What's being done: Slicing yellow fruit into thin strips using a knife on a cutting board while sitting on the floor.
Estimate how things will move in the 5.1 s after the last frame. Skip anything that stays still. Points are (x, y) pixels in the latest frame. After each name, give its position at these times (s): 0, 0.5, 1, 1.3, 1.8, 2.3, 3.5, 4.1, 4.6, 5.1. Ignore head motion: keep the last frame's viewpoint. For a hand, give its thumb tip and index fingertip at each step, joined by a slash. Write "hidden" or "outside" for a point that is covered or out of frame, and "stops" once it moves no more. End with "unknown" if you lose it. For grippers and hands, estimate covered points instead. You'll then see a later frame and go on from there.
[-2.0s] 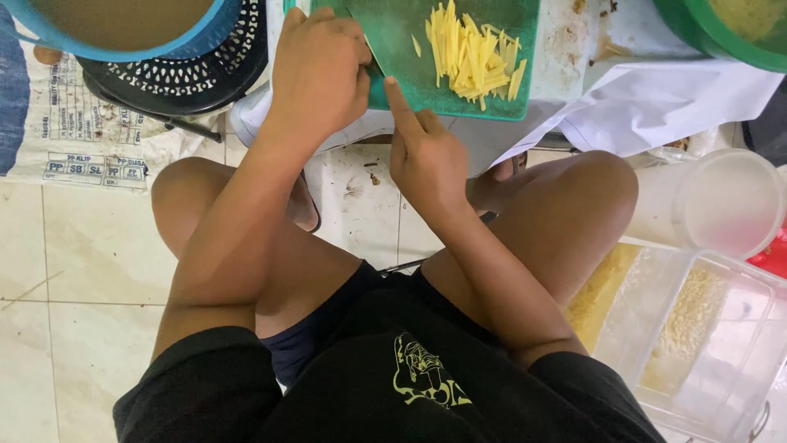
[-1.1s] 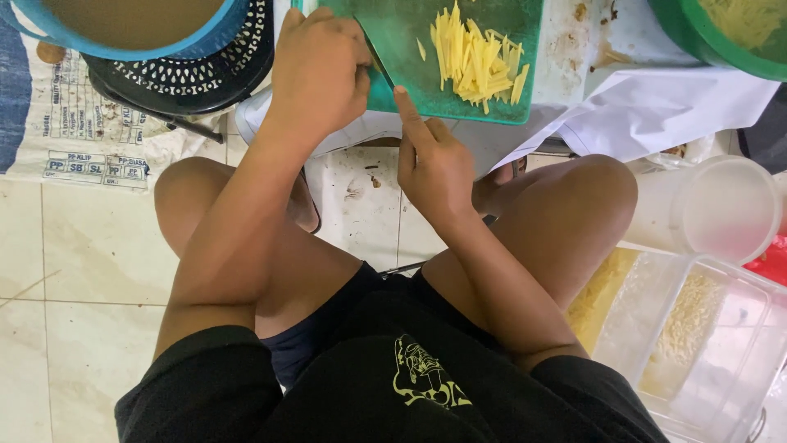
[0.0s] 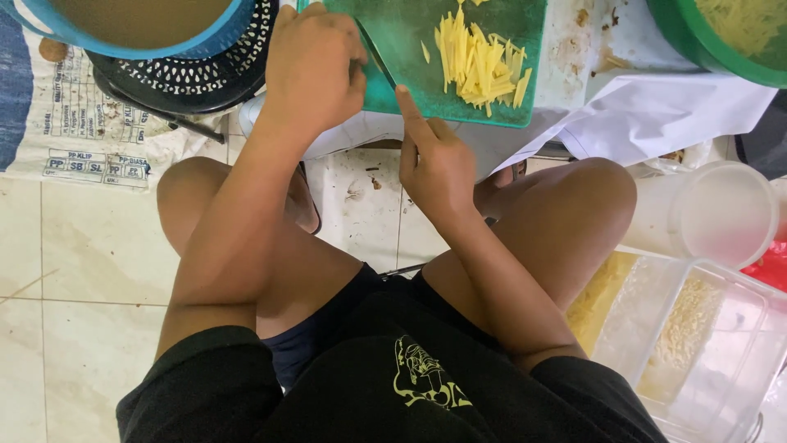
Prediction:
black-handled kitchen knife: (395, 86) (423, 84) (424, 94) (460, 102) (458, 111) (508, 113) (436, 119) (428, 92) (397, 102) (394, 97)
yellow fruit slice: (377, 65) (374, 64) (418, 68) (447, 71) (454, 82) hidden hidden hidden hidden hidden
yellow fruit slice: hidden hidden hidden hidden hidden hidden (372, 42) (376, 65) stops
left hand: (347, 66)/(354, 68) (351, 68)/(363, 65) (344, 52)/(365, 37) (409, 96)/(433, 70) (433, 104)/(448, 82) (443, 7)/outside (358, 46)/(361, 10) (361, 68)/(364, 66) (359, 66)/(367, 70) (356, 66)/(365, 73)
right hand: (414, 132)/(402, 89) (433, 126)/(428, 81) (438, 135)/(430, 95) (472, 141)/(458, 106) (470, 148)/(455, 116) (517, 149)/(523, 108) (449, 155)/(451, 113) (437, 133)/(437, 90) (411, 152)/(403, 106) (406, 149)/(399, 100)

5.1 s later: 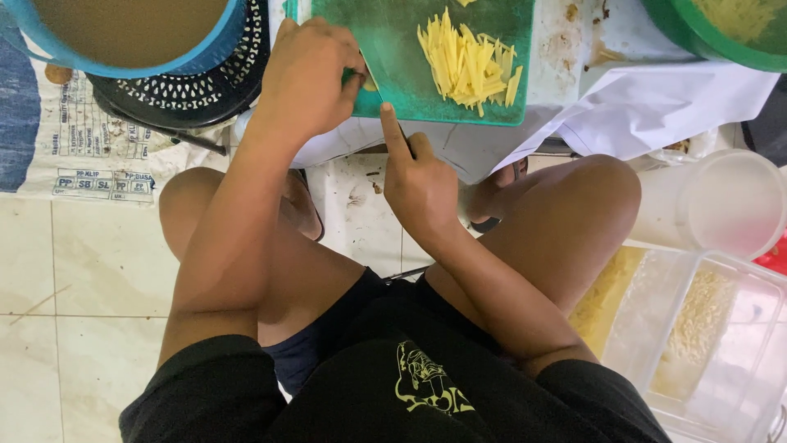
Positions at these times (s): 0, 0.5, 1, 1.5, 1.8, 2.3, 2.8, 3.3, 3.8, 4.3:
left hand: (345, 74)/(354, 80) (348, 76)/(353, 77) (345, 76)/(353, 83) (344, 78)/(351, 81) (344, 79)/(352, 82) (343, 78)/(350, 83) (342, 80)/(349, 83) (339, 79)/(346, 83) (332, 71)/(336, 76) (340, 78)/(348, 77)
right hand: (399, 154)/(388, 106) (407, 149)/(399, 102) (392, 151)/(382, 101) (399, 152)/(390, 105) (394, 156)/(385, 108) (394, 137)/(389, 91) (391, 155)/(383, 104) (401, 140)/(392, 92) (397, 155)/(387, 105) (398, 143)/(385, 97)

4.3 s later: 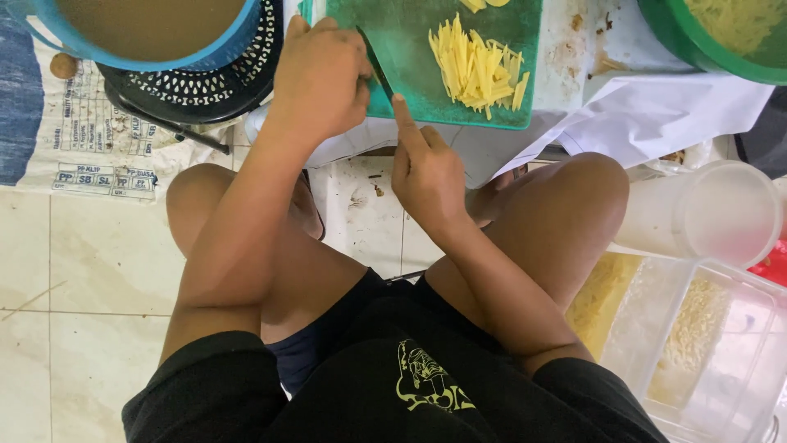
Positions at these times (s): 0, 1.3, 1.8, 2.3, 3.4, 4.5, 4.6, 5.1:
black-handled kitchen knife: (392, 97) (479, 124) (494, 82) (474, 106) (531, 110) (453, 109) (451, 109) (401, 110)
yellow fruit slice: (374, 75) (461, 87) hidden hidden hidden hidden hidden hidden
left hand: (353, 78)/(361, 78) (370, 67)/(379, 47) unknown
right hand: (407, 144)/(398, 98) (490, 165)/(480, 131) (512, 115)/(501, 81) (487, 144)/(487, 110) (539, 140)/(544, 109) (459, 148)/(464, 102) (456, 147)/(463, 102) (416, 165)/(408, 116)

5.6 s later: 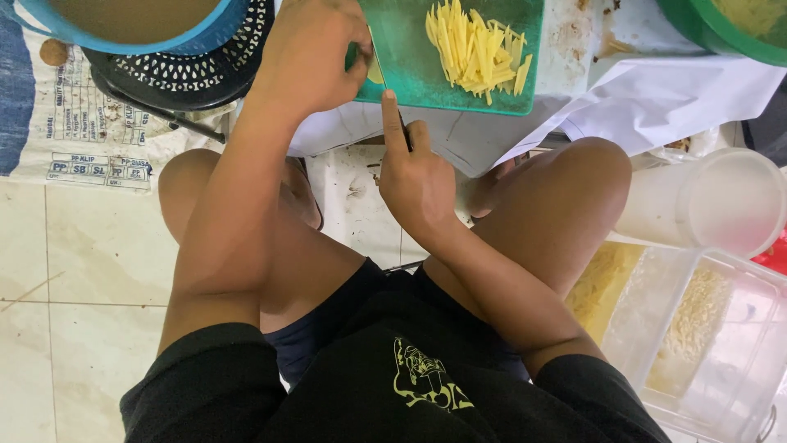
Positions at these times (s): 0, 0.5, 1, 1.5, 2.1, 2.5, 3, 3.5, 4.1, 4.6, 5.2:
black-handled kitchen knife: (386, 89) (388, 89) (387, 89) (392, 87) (400, 101) (394, 96) (388, 89) (402, 76) (384, 85) (404, 75) (382, 87)
right hand: (398, 149)/(391, 97) (398, 151)/(393, 96) (398, 150)/(393, 96) (408, 146)/(397, 93) (413, 153)/(407, 103) (409, 154)/(401, 101) (400, 147)/(392, 96) (415, 134)/(409, 82) (399, 145)/(389, 92) (415, 134)/(410, 81) (398, 148)/(387, 95)

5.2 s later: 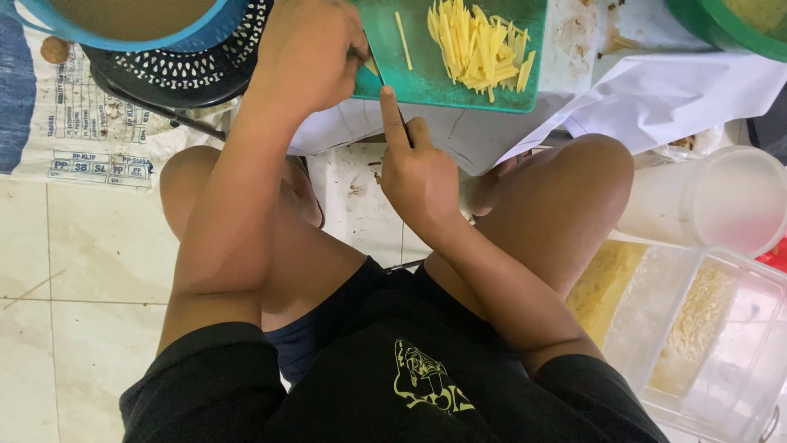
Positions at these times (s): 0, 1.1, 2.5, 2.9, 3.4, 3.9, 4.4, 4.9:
black-handled kitchen knife: (384, 85) (381, 87) (376, 78) (400, 71) (382, 90) (389, 79) (387, 89) (451, 90)
yellow fruit slice: (369, 62) (368, 62) (365, 62) (364, 64) (363, 58) (360, 60) (399, 59) (443, 57)
left hand: (345, 60)/(361, 58) (343, 63)/(361, 60) (339, 67)/(357, 62) (339, 66)/(351, 64) (331, 61)/(338, 61) (336, 73)/(351, 64) (316, 38)/(332, 27) (404, 92)/(427, 62)
right hand: (399, 146)/(388, 92) (397, 147)/(388, 92) (390, 139)/(382, 83) (410, 129)/(407, 75) (397, 145)/(389, 93) (401, 136)/(396, 83) (407, 142)/(395, 93) (460, 136)/(444, 96)

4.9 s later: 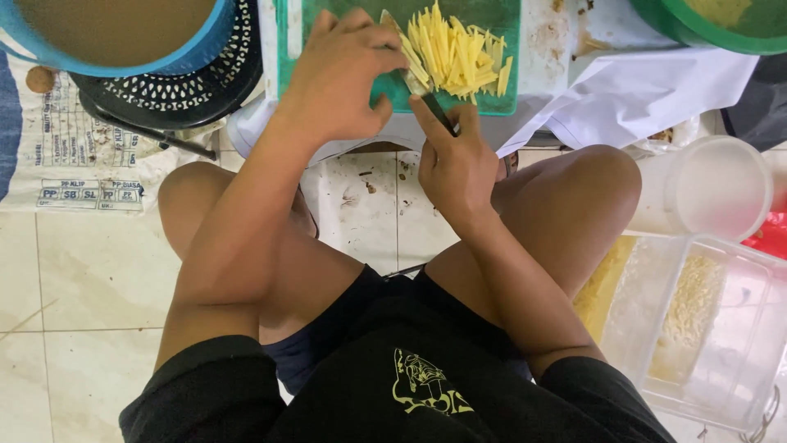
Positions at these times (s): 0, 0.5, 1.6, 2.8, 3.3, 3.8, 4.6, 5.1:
black-handled kitchen knife: (424, 94) (424, 97) (585, 72) (431, 93) (402, 98) (385, 90) (371, 79) (389, 86)
left hand: (379, 98)/(398, 68) (395, 102)/(407, 71) unknown
right hand: (438, 138)/(417, 99) (430, 141)/(414, 101) (586, 116)/(600, 72) (442, 130)/(444, 87) (410, 139)/(410, 91) (399, 143)/(390, 94) (387, 139)/(379, 86) (401, 140)/(395, 91)

